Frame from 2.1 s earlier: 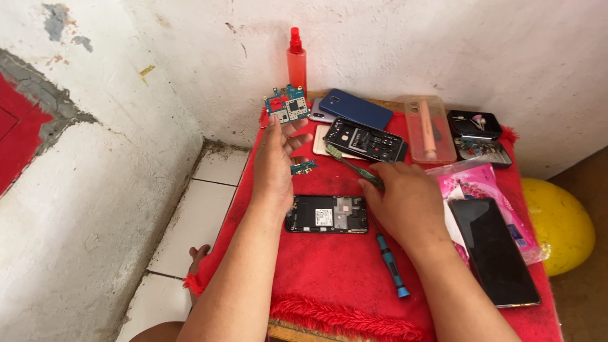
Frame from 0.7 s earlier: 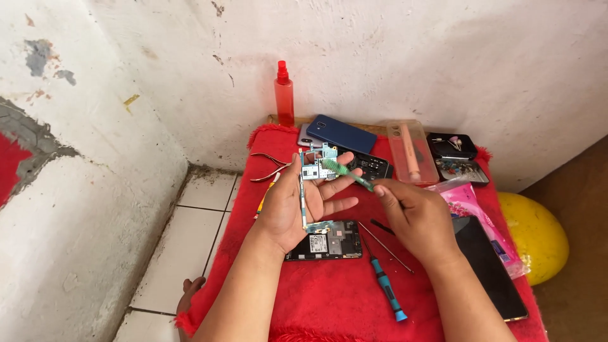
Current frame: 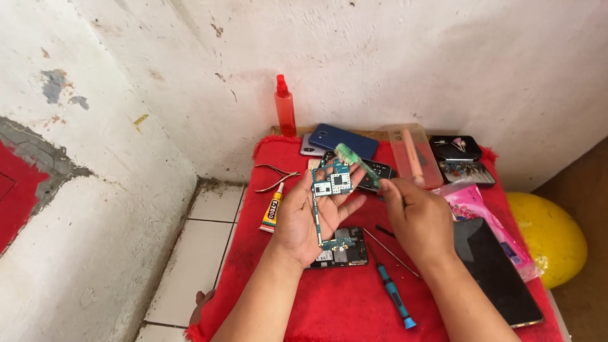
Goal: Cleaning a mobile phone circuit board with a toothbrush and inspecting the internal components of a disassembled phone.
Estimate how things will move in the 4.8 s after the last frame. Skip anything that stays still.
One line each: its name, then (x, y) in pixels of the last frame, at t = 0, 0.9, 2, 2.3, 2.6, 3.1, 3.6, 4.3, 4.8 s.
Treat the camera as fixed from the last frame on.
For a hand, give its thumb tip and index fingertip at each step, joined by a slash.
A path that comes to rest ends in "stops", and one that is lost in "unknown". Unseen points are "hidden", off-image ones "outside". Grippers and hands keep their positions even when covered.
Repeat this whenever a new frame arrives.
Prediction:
green toothbrush: (369, 173) (331, 214) (348, 225) (357, 227) (356, 227) (363, 226) (365, 224) (375, 216) (358, 190)
blue phone circuit board: (329, 187) (306, 187) (311, 190) (327, 193) (330, 196) (335, 220) (341, 204) stops
black phone frame with white label: (333, 250) (333, 250) (333, 250) (333, 250) (333, 250) (333, 250) (327, 249) (330, 251) (322, 208)
left hand: (305, 168)/(335, 159) (277, 165)/(306, 147) (290, 164)/(299, 167) (305, 169)/(312, 164) (318, 191)/(320, 176) (313, 224)/(317, 223) (311, 282)/(309, 229) (336, 257)/(327, 248) (311, 185)/(321, 169)
right hand: (384, 186)/(378, 189) (350, 227)/(355, 227) (351, 223)/(355, 216) (372, 208)/(378, 187) (371, 209)/(379, 195) (387, 217)/(384, 207) (409, 218)/(415, 223) (394, 221)/(404, 227) (378, 200)/(374, 214)

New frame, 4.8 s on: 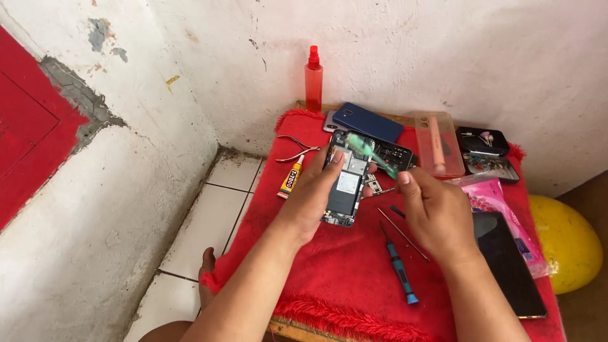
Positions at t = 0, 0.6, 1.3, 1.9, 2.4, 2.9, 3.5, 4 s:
green toothbrush: (385, 166) (368, 168) (369, 165) (366, 173) (358, 200) (371, 194) (371, 171) (374, 175)
black phone frame with white label: (346, 181) (346, 183) (350, 185) (324, 168) (330, 173) (332, 167) (340, 172) (339, 172)
left hand: (341, 153)/(351, 141) (330, 163)/(353, 158) (322, 163)/(356, 161) (254, 154)/(316, 131) (314, 165)/(329, 146) (336, 166)/(315, 132) (347, 172)/(326, 135) (323, 159)/(325, 134)
right hand: (405, 178)/(398, 192) (382, 179)/(389, 200) (383, 178)/(391, 197) (381, 183)/(393, 206) (342, 220)/(342, 201) (351, 223)/(351, 204) (357, 210)/(354, 207) (351, 210)/(352, 207)

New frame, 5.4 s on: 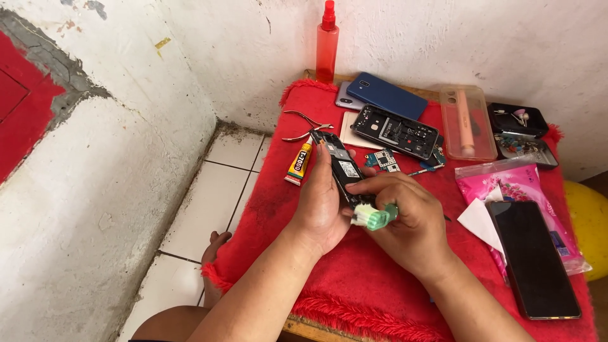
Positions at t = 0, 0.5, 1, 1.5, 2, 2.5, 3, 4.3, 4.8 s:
green toothbrush: (382, 216) (367, 189) (380, 185) (389, 185) (406, 151) (412, 156) (401, 147) (385, 189) (420, 135)
black phone frame with white label: (342, 168) (326, 152) (311, 151) (311, 149) (348, 158) (356, 167) (366, 170) (306, 143) (310, 146)
left hand: (311, 146)/(349, 152) (296, 133)/(331, 123) (278, 135)/(311, 116) (276, 135)/(309, 113) (318, 136)/(363, 123) (329, 143)/(373, 134) (340, 139)/(389, 154) (269, 126)/(306, 98) (285, 122)/(319, 111)
right hand: (348, 207)/(380, 215) (392, 194)/(391, 202) (399, 199)/(399, 188) (411, 197)/(405, 186) (424, 171)/(428, 158) (442, 166)/(434, 162) (425, 160)/(420, 153) (411, 194)/(414, 188) (444, 157)/(447, 179)

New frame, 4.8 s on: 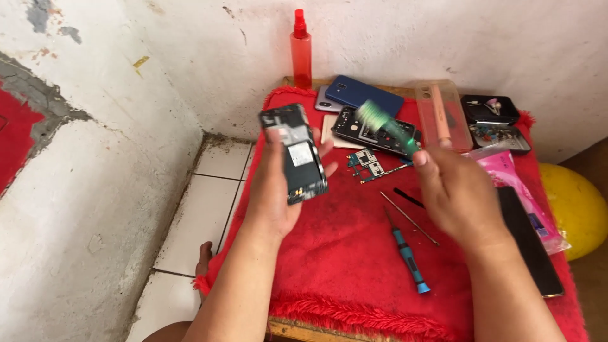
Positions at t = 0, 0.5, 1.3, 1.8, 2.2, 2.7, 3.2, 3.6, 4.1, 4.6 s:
green toothbrush: (399, 137) (545, 183) (486, 204) (389, 141) (358, 160) (368, 186) (389, 173) (414, 145) (374, 146) (372, 147)
black phone frame with white label: (295, 154) (346, 230) (344, 231) (346, 170) (338, 162) (306, 154) (340, 170) (338, 173) (342, 166) (340, 161)
left hand: (268, 132)/(301, 119) (364, 216)/(354, 204) (361, 245)/(355, 201) (361, 154)/(353, 129) (323, 130)/(330, 117) (283, 126)/(298, 118) (324, 134)/(349, 140) (313, 133)/(354, 144) (337, 147)/(331, 118) (332, 142)/(323, 117)
right hand: (422, 156)/(428, 177) (497, 240)/(558, 244) (481, 234)/(508, 257) (403, 177)/(397, 140) (382, 190)/(367, 165) (390, 205)/(378, 191) (413, 176)/(402, 176) (440, 157)/(441, 155) (393, 176)/(387, 150) (389, 175)/(382, 152)

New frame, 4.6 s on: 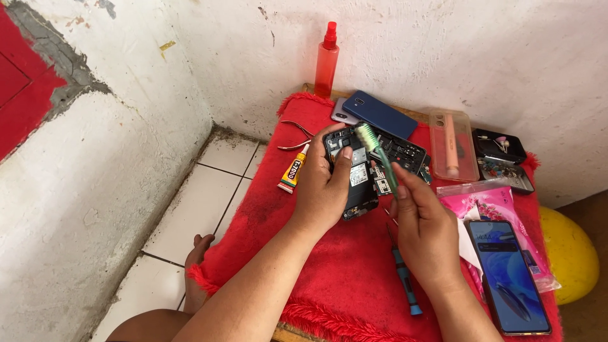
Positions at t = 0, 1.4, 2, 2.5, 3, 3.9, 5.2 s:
green toothbrush: (385, 163) (385, 148) (375, 169) (357, 196) (351, 201) (342, 206) (351, 182)
black phone frame with white label: (352, 173) (366, 185) (333, 173) (291, 154) (290, 155) (288, 153) (336, 167)
left hand: (348, 153)/(342, 128) (371, 169)/(371, 145) (296, 121)/(329, 109) (222, 141)/(277, 112) (216, 149)/(291, 115) (238, 134)/(267, 107) (298, 140)/(322, 114)
right hand: (399, 193)/(394, 170) (405, 179)/(396, 166) (397, 196)/(386, 181) (385, 227)/(371, 201) (383, 232)/(370, 219) (373, 237)/(357, 216) (365, 209)/(360, 188)

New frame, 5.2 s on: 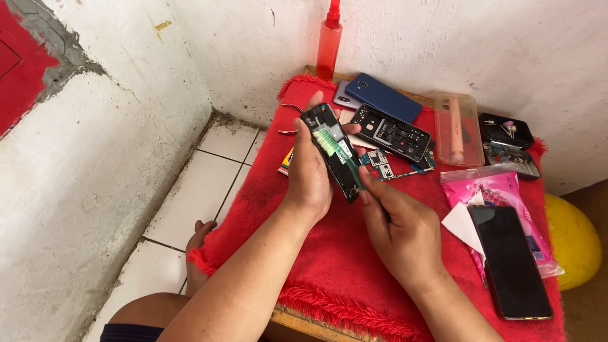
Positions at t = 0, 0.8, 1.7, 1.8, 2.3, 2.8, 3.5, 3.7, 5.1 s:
green toothbrush: (350, 166) (376, 152) (404, 149) (409, 144) (386, 157) (389, 183) (351, 192) (342, 194) (414, 151)
black phone frame with white label: (334, 152) (350, 172) (340, 168) (335, 165) (331, 159) (318, 152) (277, 135) (282, 137) (348, 171)
left hand: (295, 123)/(320, 97) (306, 117)/(367, 112) (290, 110)/(363, 111) (280, 107)/(356, 107) (282, 103)/(345, 100) (276, 104)/(328, 96) (219, 126)/(252, 95) (222, 128)/(256, 95) (313, 117)/(362, 119)
right hand: (365, 194)/(359, 172) (392, 181)/(386, 163) (417, 170)/(414, 154) (422, 174)/(424, 154) (399, 182)/(396, 165) (415, 205)/(409, 184) (366, 210)/(359, 197) (360, 214)/(351, 201) (429, 174)/(430, 160)

